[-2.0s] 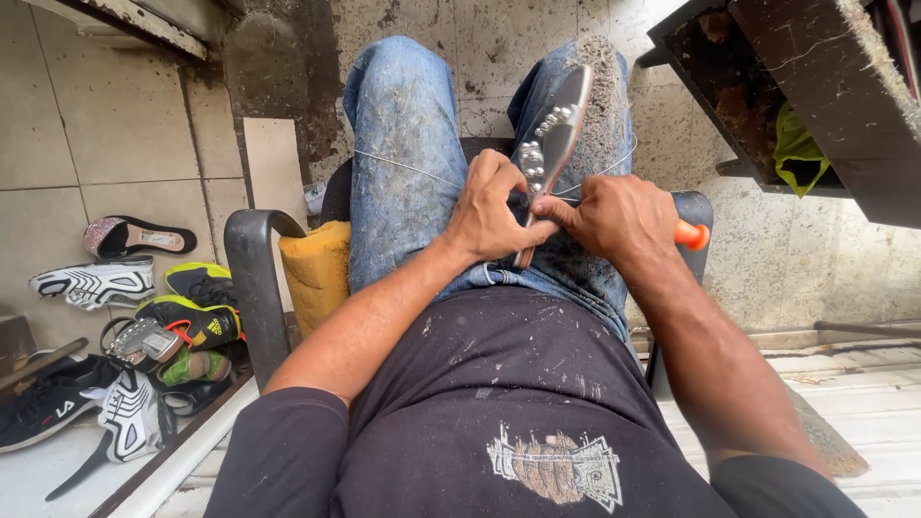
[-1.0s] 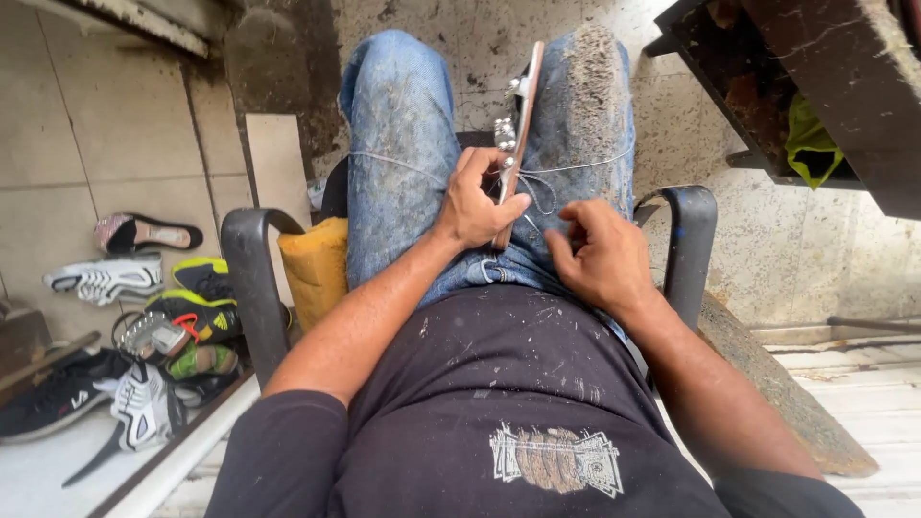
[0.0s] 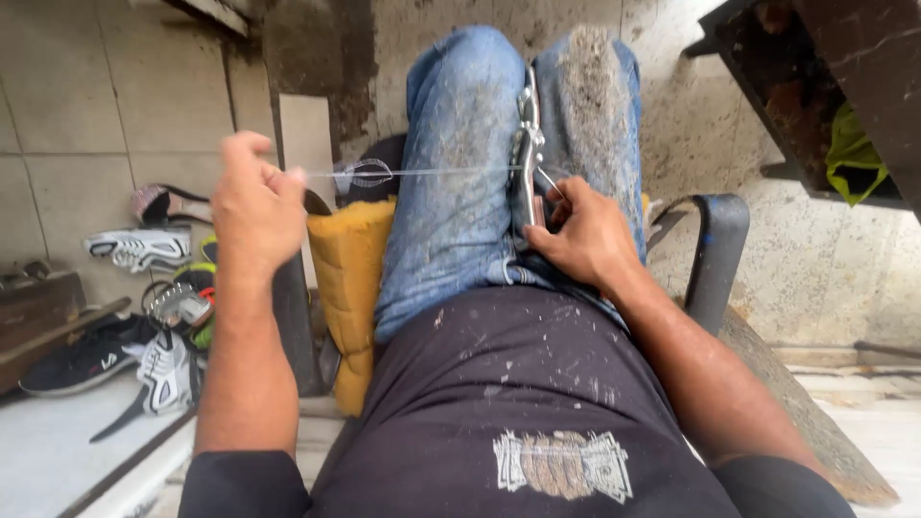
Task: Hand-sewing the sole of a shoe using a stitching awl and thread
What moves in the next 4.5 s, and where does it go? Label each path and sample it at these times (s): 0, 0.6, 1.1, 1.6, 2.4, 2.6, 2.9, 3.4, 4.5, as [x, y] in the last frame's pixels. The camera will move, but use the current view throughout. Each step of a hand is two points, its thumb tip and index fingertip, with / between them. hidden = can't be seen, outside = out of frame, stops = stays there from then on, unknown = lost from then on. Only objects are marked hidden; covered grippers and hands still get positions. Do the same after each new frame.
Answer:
orange-handled stitching awl: [564, 199] [563, 184] [772, 277] [693, 260] [681, 268] [687, 284] [705, 304] [411, 134] [501, 174]
white sewing thread: [432, 171] [503, 172] [581, 196] [544, 192] [547, 192] [479, 176] [374, 172] [309, 143] [291, 141]
left hand: [309, 187]/[274, 151] [482, 180]/[474, 177] [497, 172]/[491, 188] [415, 172]/[399, 190] [460, 168]/[458, 191] [334, 167]/[335, 185] [178, 170]/[188, 188] [222, 123]/[229, 145] [88, 94]/[94, 104]
right hand: [531, 238]/[553, 206] [542, 195]/[558, 195] [717, 241]/[724, 259] [666, 265]/[677, 282] [645, 268]/[660, 283] [640, 267]/[658, 283] [650, 262]/[651, 253] [379, 159]/[375, 156] [452, 168]/[455, 185]

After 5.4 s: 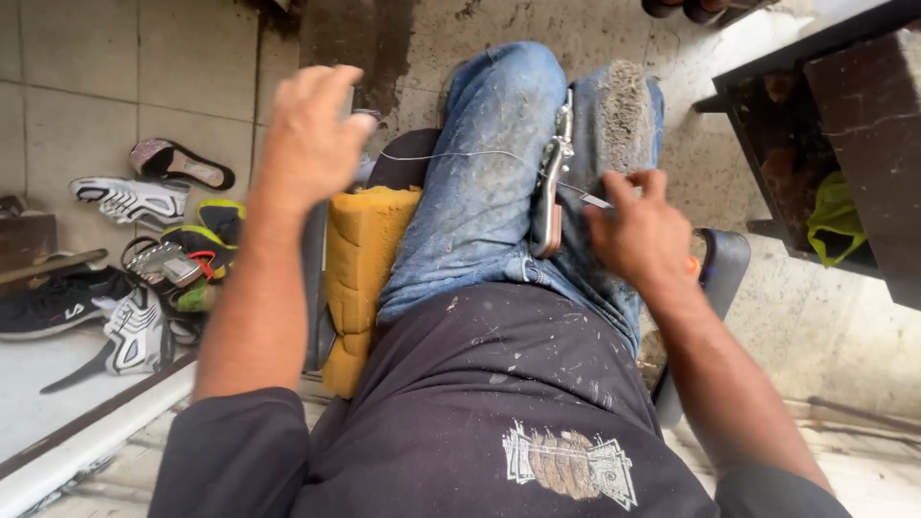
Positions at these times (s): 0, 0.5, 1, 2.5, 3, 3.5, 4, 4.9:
orange-handled stitching awl: [626, 220] [608, 215] [817, 353] [594, 206] [580, 207] [583, 204] [586, 203] [685, 244]
white sewing thread: [482, 152] [509, 164] [545, 165] [462, 175] [540, 174] [522, 171] [519, 172] [532, 168]
left hand: [367, 122]/[355, 74] [464, 195]/[450, 194] [421, 117]/[420, 115] [272, 111]/[268, 89] [511, 155]/[512, 144] [490, 163]/[473, 171] [486, 166]/[487, 168] [470, 157]/[470, 120]
right hand: [585, 207]/[604, 178] [580, 217]/[584, 231] [793, 301]/[796, 329] [568, 212]/[575, 177] [559, 204]/[567, 190] [558, 204]/[575, 199] [555, 204]/[576, 199] [639, 198]/[633, 190]

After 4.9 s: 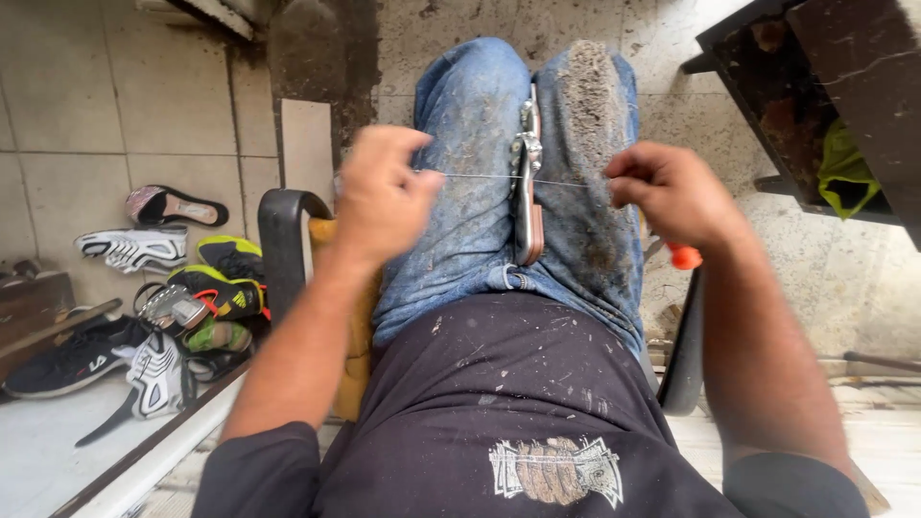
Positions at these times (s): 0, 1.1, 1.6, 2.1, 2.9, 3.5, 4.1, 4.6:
flat sandal with silver beaded straps: [527, 173] [535, 182] [553, 144] [566, 115] [571, 141] [572, 150] [574, 165] [568, 165]
orange-handled stitching awl: [668, 235] [746, 174] [776, 194] [810, 217] [613, 243] [616, 235] [629, 238] [611, 223]
white sewing thread: [497, 177] hidden [706, 107] [643, 184] [593, 182] stops
left hand: [430, 175]/[423, 138] [536, 202]/[502, 180] unknown
right hand: [613, 191]/[607, 184] [676, 138]/[672, 131] [683, 162]/[693, 147] [796, 139]/[813, 138] [612, 269]/[614, 229] [618, 258]/[617, 222] [638, 267]/[622, 232] [617, 246]/[596, 222]

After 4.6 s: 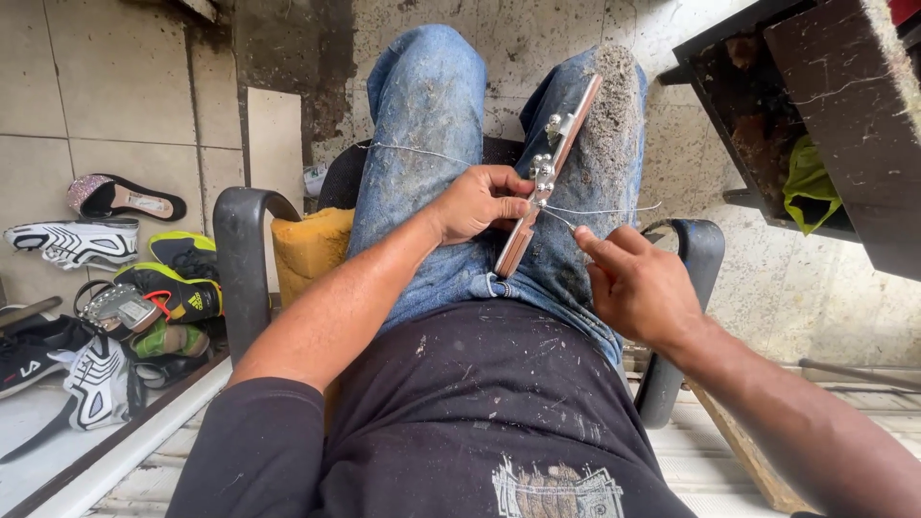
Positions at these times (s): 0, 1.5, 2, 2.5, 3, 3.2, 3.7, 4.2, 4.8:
flat sandal with silver beaded straps: [547, 176] hidden hidden [581, 172] [562, 194] [558, 192] [573, 184] [552, 174] [562, 175]
orange-handled stitching awl: [590, 240] hidden hidden hidden [593, 220] [587, 221] [726, 280] [636, 299] [604, 268]

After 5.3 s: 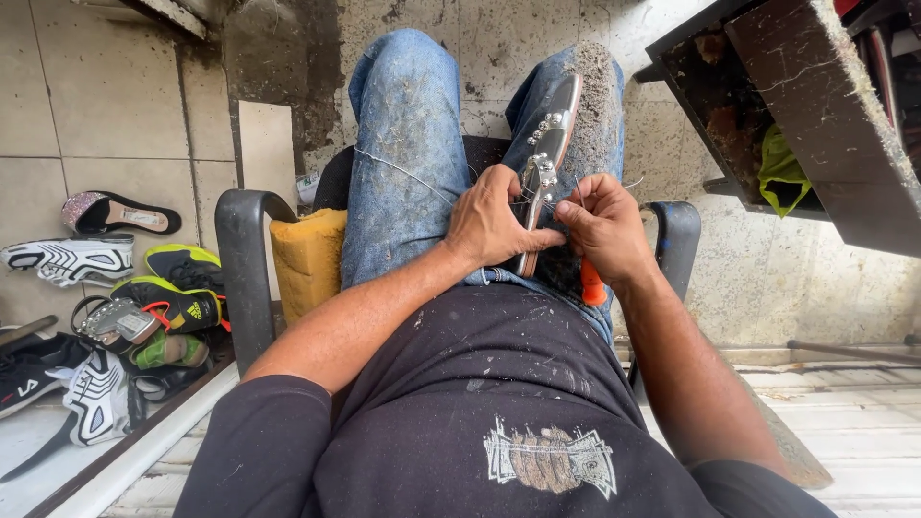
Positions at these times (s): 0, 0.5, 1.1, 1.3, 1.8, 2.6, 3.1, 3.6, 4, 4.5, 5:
flat sandal with silver beaded straps: [547, 173] [549, 170] [552, 173] [549, 172] [538, 170] [493, 183] [493, 183] [493, 183] [493, 183] [543, 173] [520, 163]
orange-handled stitching awl: [589, 259] [579, 252] [611, 283] [619, 275] [580, 217] [605, 266] [587, 258] [583, 258] [584, 260] [599, 274] [578, 273]
white sewing thread: [557, 203] [558, 198] [565, 220] [575, 202] [550, 193] [532, 208] [474, 198] [512, 205] [506, 203] [577, 196] [577, 196]
left hand: [561, 242]/[517, 191] [568, 242]/[526, 172] [546, 214]/[536, 183] [546, 216]/[537, 180] [543, 223]/[521, 177] [486, 214]/[460, 191] [448, 216]/[445, 169] [476, 233]/[451, 259] [451, 240]/[442, 268] [547, 238]/[516, 189] [509, 223]/[521, 159]
right hand: [558, 205]/[575, 198] [561, 200]/[581, 184] [583, 254]/[603, 224] [574, 259]/[591, 237] [556, 206]/[563, 201] [573, 228]/[577, 235] [543, 225]/[550, 238] [539, 215]/[540, 227] [531, 220]/[532, 234] [557, 230]/[558, 247] [567, 293]/[577, 255]

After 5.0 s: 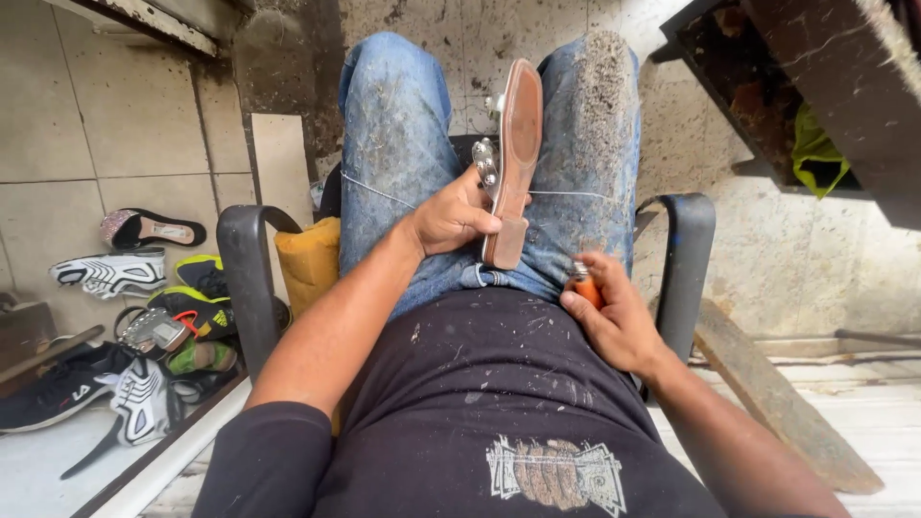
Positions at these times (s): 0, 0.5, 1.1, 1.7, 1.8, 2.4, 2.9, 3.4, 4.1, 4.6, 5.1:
flat sandal with silver beaded straps: [512, 164] [517, 164] [529, 171] [531, 173] [530, 173] [522, 173] [520, 174] [519, 169] stops
orange-handled stitching awl: [580, 275] [567, 251] [587, 256] [588, 253] [587, 253] [577, 242] [572, 238] [569, 241] [571, 241] [565, 233] [568, 231]
left hand: [504, 228]/[514, 160] [505, 229]/[515, 161] [515, 215]/[524, 186] [523, 224]/[522, 195] [521, 225]/[521, 195] [511, 227]/[512, 196] [511, 221]/[509, 193] [510, 219]/[506, 193] stops
right hand: [569, 296]/[578, 256] [567, 272]/[565, 227] [596, 275]/[581, 238] [595, 270]/[581, 245] [593, 271]/[579, 248] [576, 263]/[567, 250] [569, 262]/[558, 246] [565, 250]/[552, 234] [563, 248]/[551, 229] [571, 250]/[550, 231] [563, 247]/[550, 241]

